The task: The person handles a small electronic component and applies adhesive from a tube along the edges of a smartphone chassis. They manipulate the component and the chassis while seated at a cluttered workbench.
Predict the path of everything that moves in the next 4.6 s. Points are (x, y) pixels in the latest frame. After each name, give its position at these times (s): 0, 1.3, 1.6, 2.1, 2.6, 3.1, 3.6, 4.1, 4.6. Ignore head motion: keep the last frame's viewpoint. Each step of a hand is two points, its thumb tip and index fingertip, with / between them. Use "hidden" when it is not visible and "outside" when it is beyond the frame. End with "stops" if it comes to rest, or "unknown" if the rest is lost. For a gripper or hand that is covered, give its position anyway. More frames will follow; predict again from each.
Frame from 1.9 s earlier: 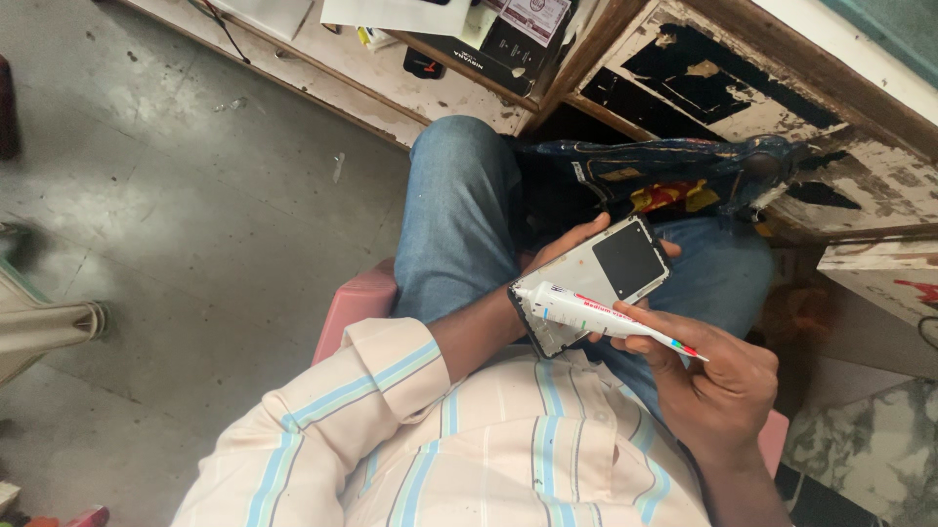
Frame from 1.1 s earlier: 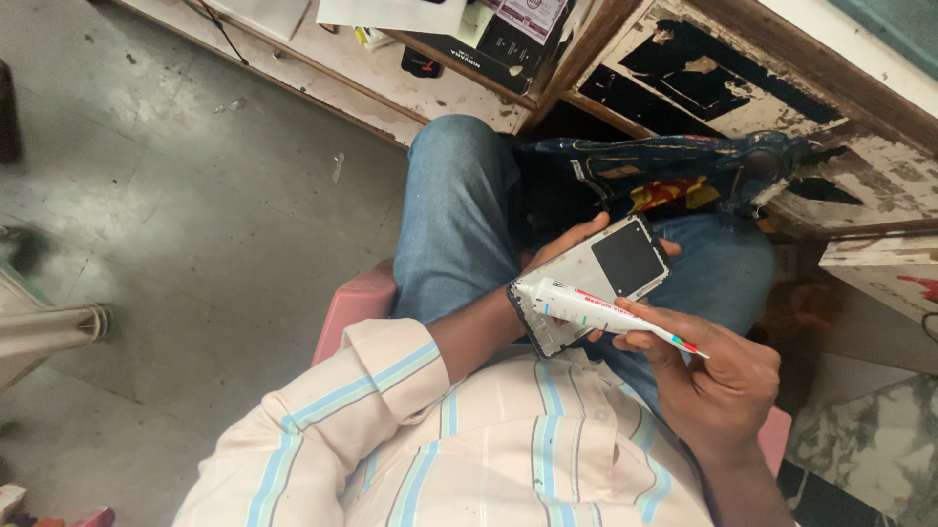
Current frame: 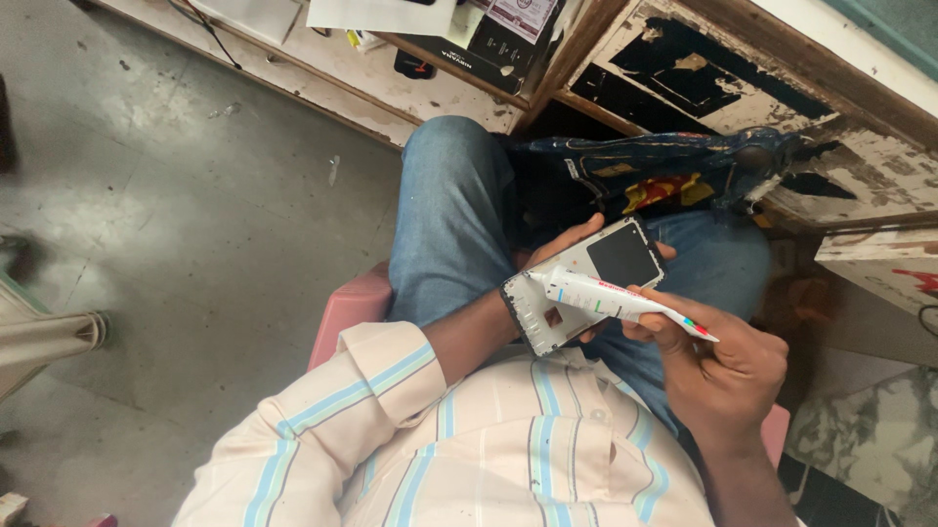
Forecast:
silver smartphone chassis: (583, 285) (579, 289) (579, 289) (573, 289) (569, 291) stops
white adhesive tube: (619, 303) (643, 292) (648, 287) (660, 281) (668, 277) (680, 274) (692, 270) (699, 269) (706, 267)
left hand: (595, 211)/(669, 250) (593, 210)/(669, 255) (591, 210)/(668, 257) (587, 212)/(663, 260) (585, 217)/(653, 264) (579, 219)/(635, 274) (577, 220)/(635, 278) (575, 222)/(630, 276) (578, 223)/(641, 274)
right hand: (642, 313)/(648, 286) (666, 300)/(672, 277) (675, 295)/(682, 275) (688, 291)/(693, 272) (696, 284)/(701, 268) (709, 279)/(713, 266) (719, 275)/(723, 262) (724, 275)/(726, 261) (730, 272)/(732, 259)

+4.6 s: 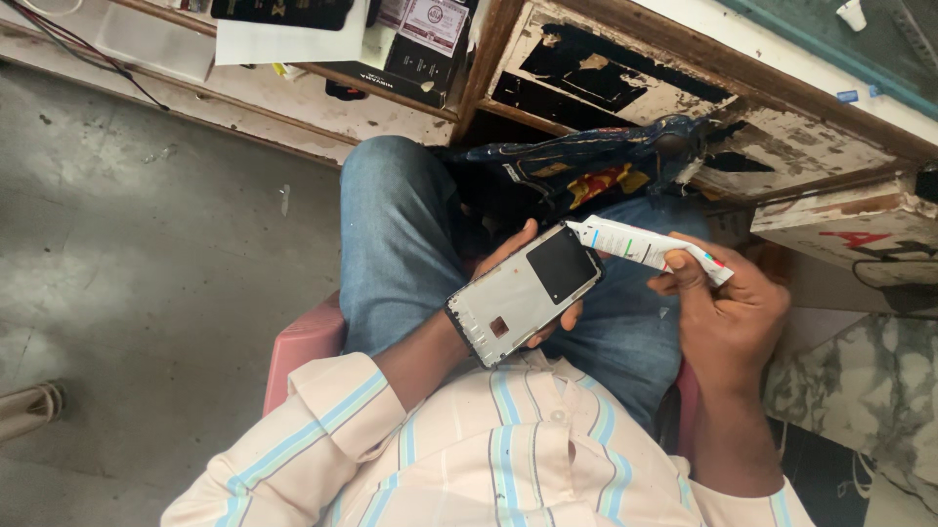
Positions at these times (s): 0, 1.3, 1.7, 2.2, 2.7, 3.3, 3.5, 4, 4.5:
silver smartphone chassis: (523, 296) (527, 296) (523, 294) (514, 295) (473, 279) (488, 274) (490, 272) (515, 297) (520, 302)
white adhesive tube: (649, 249) (655, 254) (655, 257) (664, 203) (668, 209) (635, 227) (674, 219) (613, 229) (603, 234)
left hand: (524, 220)/(592, 262) (527, 219)/(584, 262) (520, 218)/(580, 260) (521, 212)/(615, 241) (466, 189)/(580, 194) (408, 208)/(498, 147) (407, 229)/(497, 164) (443, 259)/(524, 208) (454, 265)/(534, 223)
right hand: (671, 251)/(672, 237) (677, 256)/(681, 244) (679, 260)/(680, 247) (693, 217)/(679, 208) (688, 232)/(675, 214) (659, 237)/(652, 225) (692, 236)/(686, 219) (636, 237)/(635, 213) (624, 245)/(625, 219)

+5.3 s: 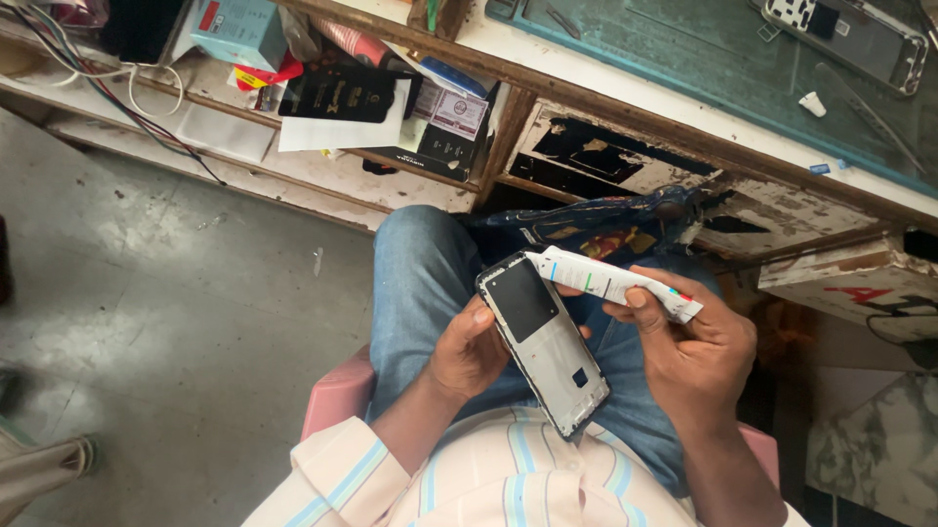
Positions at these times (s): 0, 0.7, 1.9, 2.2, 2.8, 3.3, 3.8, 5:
silver smartphone chassis: (542, 346) (546, 341) (544, 317) (543, 318) (534, 308) (529, 304) (524, 301) (510, 304)
white adhesive tube: (616, 284) (622, 281) (617, 289) (616, 291) (618, 303) (627, 314) (632, 324) (649, 340)
left hand: (488, 309)/(554, 272) (495, 306)/(555, 267) (513, 309)/(535, 248) (508, 305)/(531, 242) (498, 300)/(518, 239) (492, 296)/(512, 235) (485, 293)/(505, 232) (430, 278)/(501, 222)
right hand: (630, 293)/(633, 271) (639, 287)/(643, 266) (634, 297)/(638, 277) (635, 301)/(637, 281) (638, 312)/(640, 293) (647, 322)/(648, 305) (652, 331)/(655, 314) (678, 352)/(663, 335)

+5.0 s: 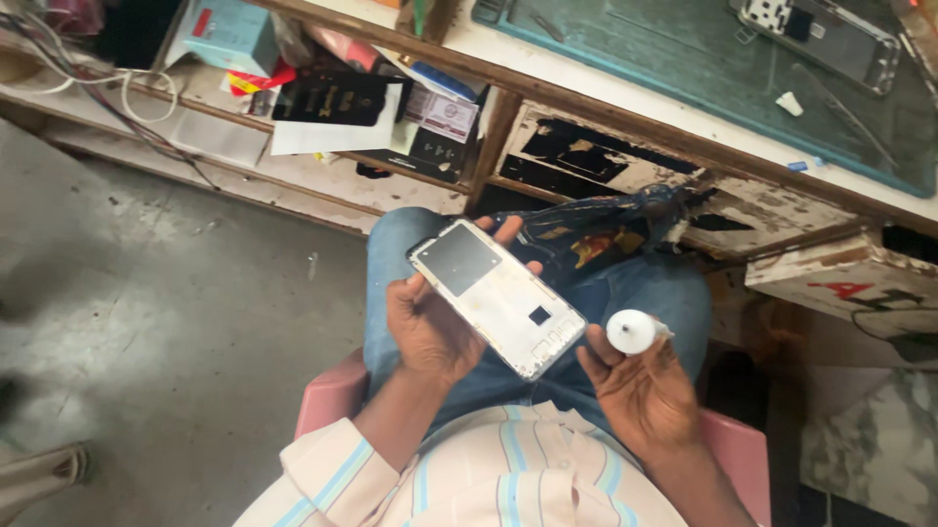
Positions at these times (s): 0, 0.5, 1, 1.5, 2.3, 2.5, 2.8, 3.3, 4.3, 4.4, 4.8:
silver smartphone chassis: (497, 300) (488, 318) (486, 314) (537, 302) (576, 311) (551, 343) (535, 326) (527, 333) stops
white adhesive tube: (636, 332) (643, 324) (630, 321) (670, 288) (687, 210) (607, 246) (621, 217) (650, 294) (632, 302) stops
left hand: (416, 276)/(486, 219) (407, 282)/(494, 228) (409, 285)/(487, 226) (488, 330)/(505, 234) (439, 276)/(581, 277) (449, 279)/(573, 277) (463, 278)/(545, 253) (464, 287)/(541, 265) (417, 281)/(549, 269) stops
right hand: (664, 343)/(649, 326) (663, 336)/(657, 324) (655, 334)/(640, 317) (686, 305)/(666, 267) (724, 230)/(677, 208) (665, 229)/(625, 217) (673, 226)/(652, 211) (671, 294)/(670, 280) (650, 301)/(651, 287) (650, 301)/(650, 286) (657, 296)/(654, 288)

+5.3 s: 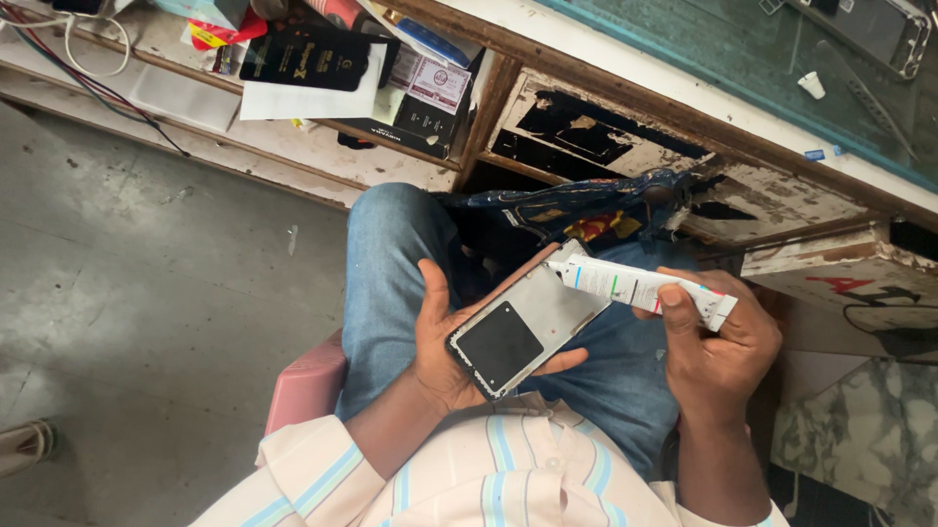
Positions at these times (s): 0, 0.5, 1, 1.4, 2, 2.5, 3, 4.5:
silver smartphone chassis: (528, 319) (530, 319) (530, 319) (532, 320) (532, 320) (533, 320) (533, 320) (520, 297)
white adhesive tube: (645, 288) (651, 286) (654, 283) (658, 280) (667, 276) (672, 278) (673, 277) (677, 266)
left hand: (413, 258)/(553, 252) (415, 258)/(553, 253) (416, 258)/(554, 253) (416, 257)/(555, 253) (418, 258)/(557, 255) (417, 258)/(555, 252) (419, 258)/(557, 254) (476, 274)/(522, 237)
right hand: (666, 285)/(662, 275) (672, 282)/(667, 277) (676, 280)/(673, 275) (680, 277)/(675, 275) (691, 275)/(686, 266) (695, 276)/(689, 272) (698, 275)/(693, 269) (714, 277)/(704, 261)

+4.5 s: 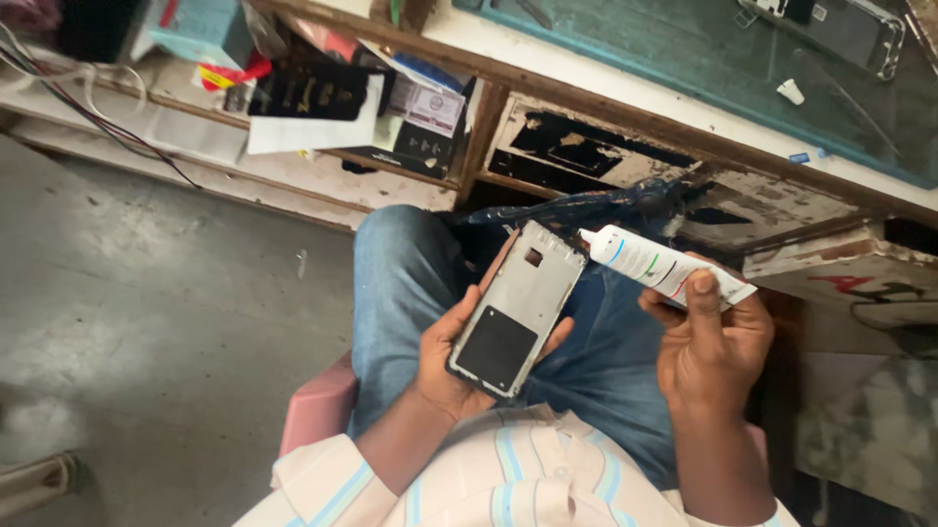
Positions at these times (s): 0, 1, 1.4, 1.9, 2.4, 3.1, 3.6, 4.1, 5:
silver smartphone chassis: (516, 309) (493, 318) stops
white adhesive tube: (667, 268) (546, 266) (534, 269) (537, 268) (539, 268) (540, 269) (544, 269) stops
left hand: (471, 289)/(514, 249) (414, 269)/(503, 245) (426, 267)/(480, 224) (432, 268)/(484, 225) stops
right hand: (703, 277)/(693, 261) (563, 280)/(567, 255) (552, 283)/(553, 257) (556, 281)/(556, 256) (557, 281)/(558, 259) (558, 280)/(558, 257) (560, 277)/(564, 257) (561, 275)/(568, 257) (568, 277)/(571, 260)

